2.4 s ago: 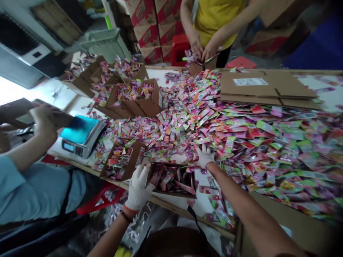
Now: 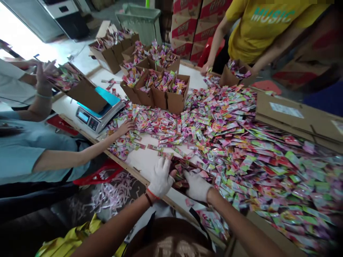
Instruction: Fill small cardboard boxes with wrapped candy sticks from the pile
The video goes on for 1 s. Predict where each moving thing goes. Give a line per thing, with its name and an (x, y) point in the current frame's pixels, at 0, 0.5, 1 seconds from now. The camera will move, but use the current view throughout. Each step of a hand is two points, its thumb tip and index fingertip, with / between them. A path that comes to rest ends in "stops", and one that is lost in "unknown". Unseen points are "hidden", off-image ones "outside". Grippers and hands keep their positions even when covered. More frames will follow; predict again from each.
small open cardboard box: (183, 177) (171, 173) (141, 148)
left hand: (174, 170)/(172, 159) (167, 187)/(167, 187) (144, 164)/(147, 154)
right hand: (186, 189)/(182, 173) (187, 176)/(184, 175) (161, 140)/(162, 132)

